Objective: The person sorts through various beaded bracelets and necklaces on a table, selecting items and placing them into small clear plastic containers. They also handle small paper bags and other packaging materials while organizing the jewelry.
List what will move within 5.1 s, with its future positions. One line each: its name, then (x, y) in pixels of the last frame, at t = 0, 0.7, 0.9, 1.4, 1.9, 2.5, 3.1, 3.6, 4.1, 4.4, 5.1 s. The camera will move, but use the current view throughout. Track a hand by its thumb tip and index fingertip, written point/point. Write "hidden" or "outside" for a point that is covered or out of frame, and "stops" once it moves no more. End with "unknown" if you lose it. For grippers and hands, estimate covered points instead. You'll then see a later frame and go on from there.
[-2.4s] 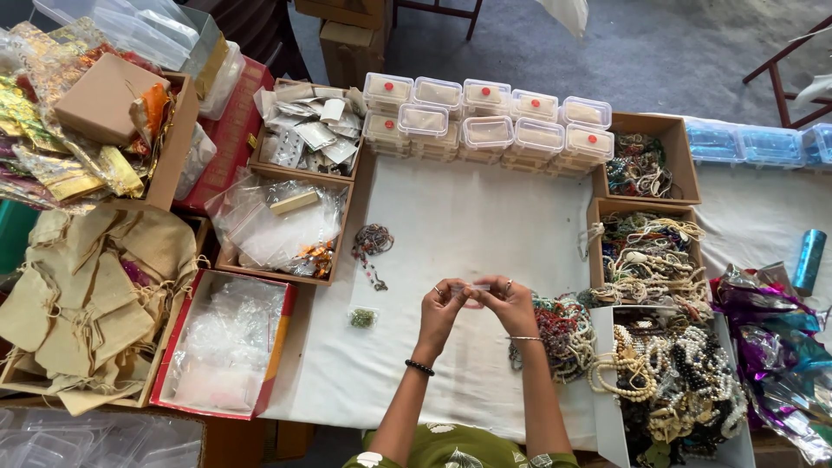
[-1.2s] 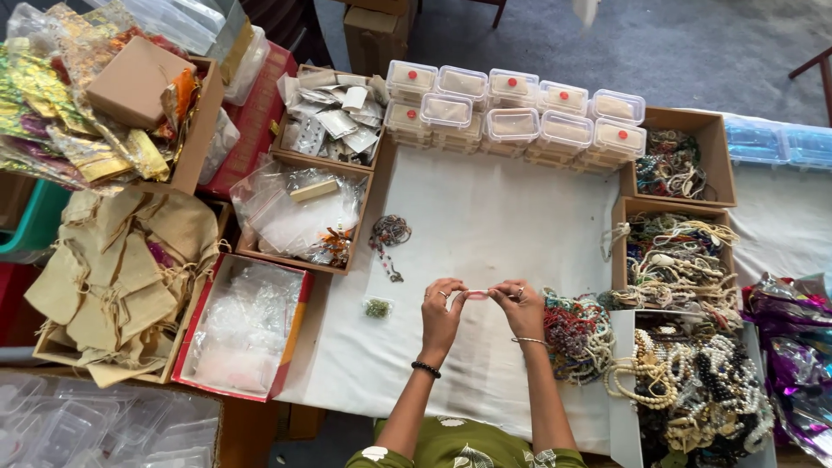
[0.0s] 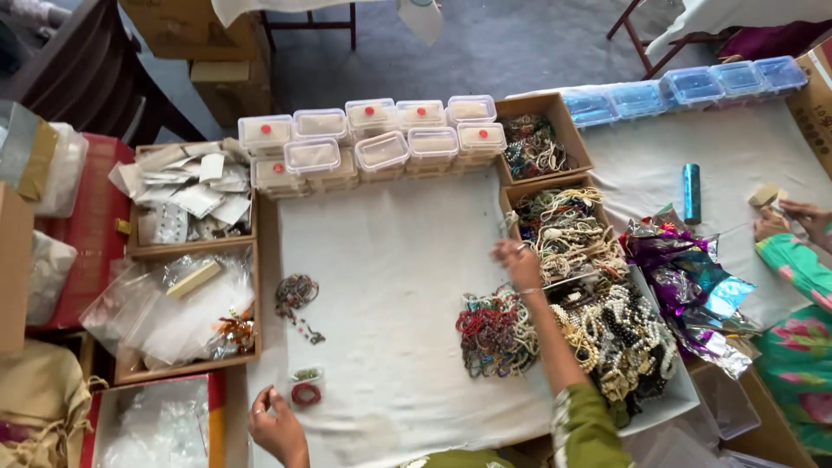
white bead necklace: hidden hidden (548, 221) (477, 253) (429, 299) (414, 323) (424, 327) (422, 323) (424, 345) (412, 338) (399, 350)
left hand: (273, 391)/(269, 388) (273, 399)/(273, 393) (267, 396)/(268, 390) (370, 295)/(381, 280) (413, 298)/(437, 292) (410, 316)/(420, 323) (395, 318)/(412, 306) (409, 322)/(428, 331) (412, 334)/(428, 337) (402, 335)/(411, 336) (380, 341)/(394, 337)
right hand: (505, 246)/(498, 244) (541, 231)/(543, 213) (547, 222)/(549, 221) (526, 223)/(514, 225) (438, 312)/(438, 298) (424, 336)/(424, 326) (431, 331)/(424, 326) (446, 312)/(445, 309) (431, 323)/(428, 321) (424, 342)/(427, 341) (402, 345)/(394, 331)

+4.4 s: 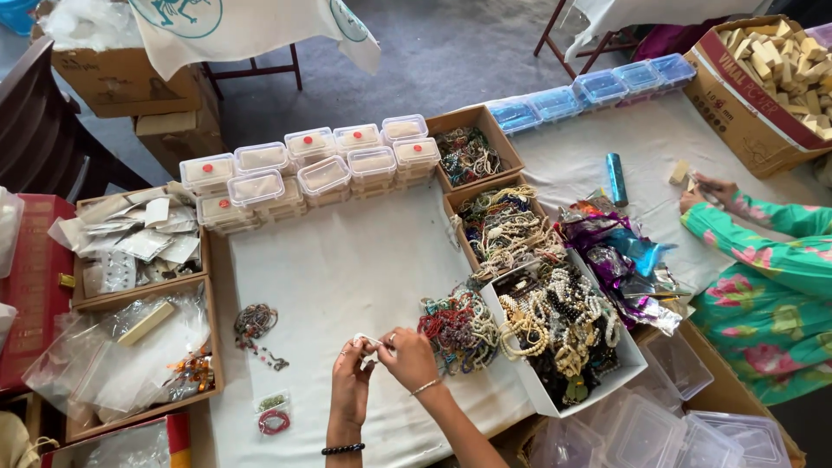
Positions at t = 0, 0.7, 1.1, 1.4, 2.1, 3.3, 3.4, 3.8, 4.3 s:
white bead necklace: (367, 344) (355, 359) (362, 350) (364, 351) (403, 343) (353, 348) (363, 344) (387, 337) (387, 338)
small clear zip bag: hidden hidden hidden hidden (150, 452) (314, 373) (344, 359) (377, 352) (378, 350)
left hand: (355, 343)/(365, 343) (333, 351)/(349, 347) (370, 354)/(358, 340) (362, 347)/(350, 339) (140, 452)/(128, 447) (305, 367)/(295, 375) (343, 351)/(329, 364) (380, 352)/(364, 366) (383, 349)/(370, 362)
right hand: (379, 347)/(382, 346) (359, 354)/(351, 343) (373, 347)/(368, 335) (376, 344)/(369, 336) (398, 345)/(394, 345) (352, 352)/(354, 347) (350, 348)/(356, 338) (380, 348)/(379, 347) (382, 348)/(380, 341)

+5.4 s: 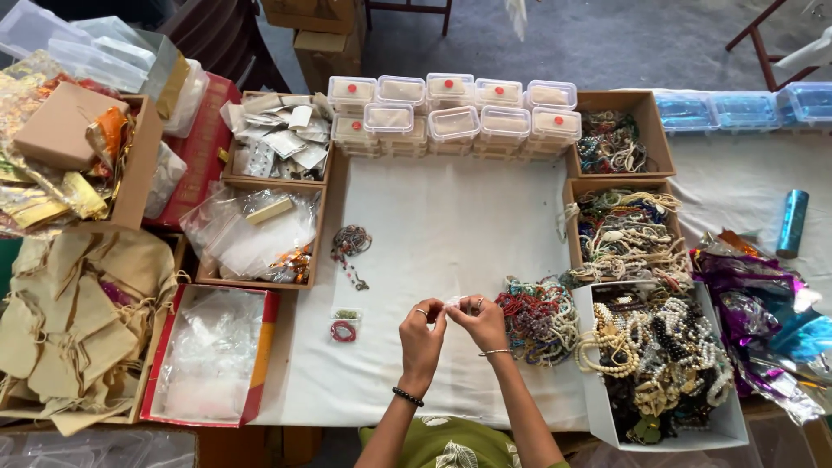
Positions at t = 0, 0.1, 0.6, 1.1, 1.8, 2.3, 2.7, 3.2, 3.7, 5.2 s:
white bead necklace: (458, 303) (458, 300) hidden hidden hidden (458, 307) (453, 304) (450, 295) (446, 303) (444, 315)
small clear zip bag: (449, 307) (450, 305) (434, 290) (461, 316) (448, 309) (450, 309) (448, 308) (447, 303) (443, 303) (442, 316)
left hand: (444, 309)/(441, 304) (445, 310)/(442, 304) (458, 321)/(455, 312) (448, 340)/(461, 294) (459, 330)/(444, 290) (465, 327)/(447, 290) (467, 327)/(447, 287) (468, 325)/(444, 284) (464, 318)/(440, 280) (425, 307)/(433, 294)
right hand: (451, 307)/(458, 310) (451, 307)/(456, 309) (453, 303)/(451, 303) (459, 303)/(461, 315) (463, 304)/(463, 300) (464, 303)/(463, 283) (457, 300)/(455, 288) (456, 291)/(459, 281) (454, 301)/(455, 290) (470, 310)/(460, 309)

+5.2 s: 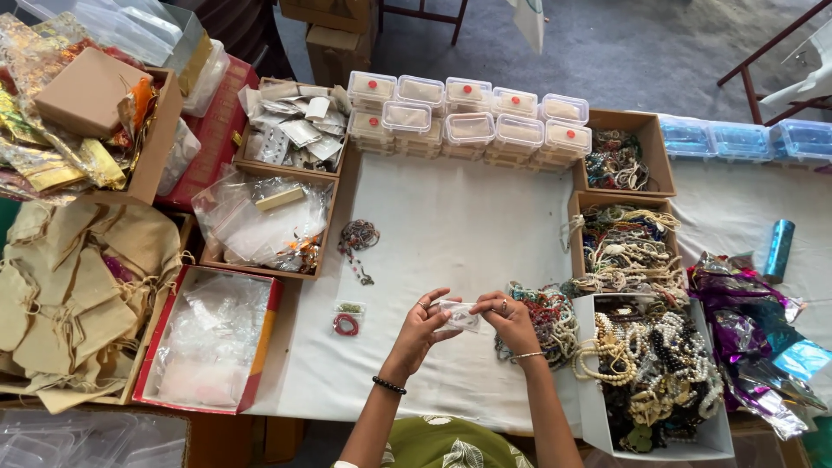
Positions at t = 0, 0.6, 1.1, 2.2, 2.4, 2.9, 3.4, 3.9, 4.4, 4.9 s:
white bead necklace: (459, 316) (337, 329) (345, 336) stops
small clear zip bag: (456, 316) (337, 329) (345, 336) stops
small clear zip bag: hidden hidden hidden (356, 325) (386, 319) (416, 319) (424, 323) (443, 334) (449, 335) (413, 319)
left hand: (441, 306)/(449, 294) (355, 346)/(338, 321) (257, 314)/(239, 307) (345, 304)/(341, 308) (386, 301)/(379, 309) (426, 303)/(414, 303) (431, 315)/(422, 315) (444, 363)/(449, 308) (453, 356)/(455, 311) (424, 330)/(418, 300)
right hand: (482, 313)/(473, 311) (497, 304)/(489, 298) (497, 300)/(492, 290) (385, 334)/(392, 323) (388, 329)/(401, 317) (415, 324)/(423, 307) (426, 324)/(428, 313) (438, 324)/(441, 328) (445, 324)/(449, 335) (544, 282)/(536, 283)

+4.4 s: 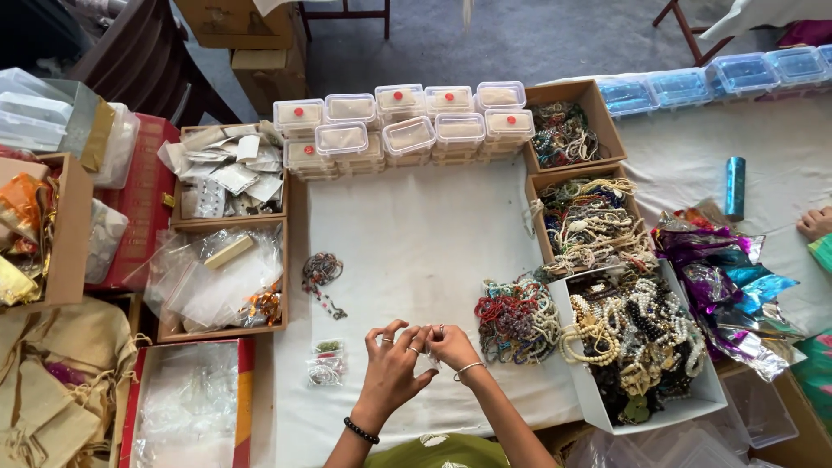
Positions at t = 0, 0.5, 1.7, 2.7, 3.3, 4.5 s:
small clear zip bag: (428, 351) (386, 341) (401, 357) (415, 384) (427, 382) (435, 368)
black bead necklace: hidden hidden (594, 170) (474, 250) stops
left hand: (433, 375)/(426, 329) (401, 353)/(388, 325) (408, 367)/(398, 342) (418, 389)/(408, 366) (432, 390)/(418, 368) (436, 378)/(425, 356)
right hand: (425, 338)/(431, 348) (516, 272)/(508, 274) (620, 156)/(618, 157) (566, 247)/(571, 232) (599, 201)/(594, 199) (586, 201)/(584, 197)

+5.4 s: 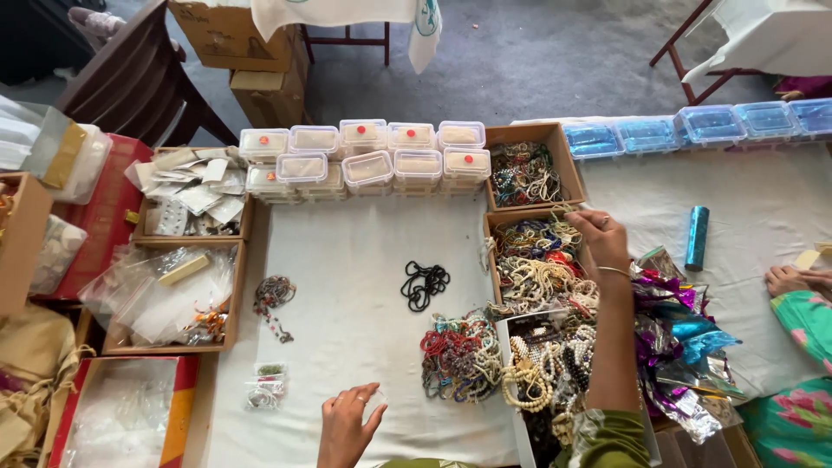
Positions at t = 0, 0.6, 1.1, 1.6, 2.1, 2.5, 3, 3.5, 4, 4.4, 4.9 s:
small clear zip bag: (373, 399) (311, 353) (311, 353) (311, 353) (311, 353) (311, 353) (311, 353) (311, 353) (311, 353) (311, 353) (339, 319)
pale gold bead necklace: (556, 212) (426, 303) (385, 312) (366, 344) (365, 333) (369, 335) (366, 331) (366, 330) (385, 338) (391, 340) (420, 337)
left hand: (383, 407)/(376, 382) (422, 330)/(415, 296) (318, 320)/(333, 321) (338, 329)/(371, 340) (351, 329)/(372, 331) (368, 336)/(368, 348) (373, 339)/(376, 335) (375, 339)/(375, 339) (378, 336)/(379, 331) (383, 341)/(379, 330) (371, 338)/(348, 300)
right hand: (571, 217)/(573, 218) (449, 302)/(445, 297) (429, 299)/(424, 306) (384, 322)/(386, 316) (372, 333)/(372, 322) (374, 327)/(371, 320) (375, 329)/(374, 319) (374, 337)/(367, 318) (387, 340)/(383, 329) (398, 347)/(400, 344) (420, 341)/(425, 337)

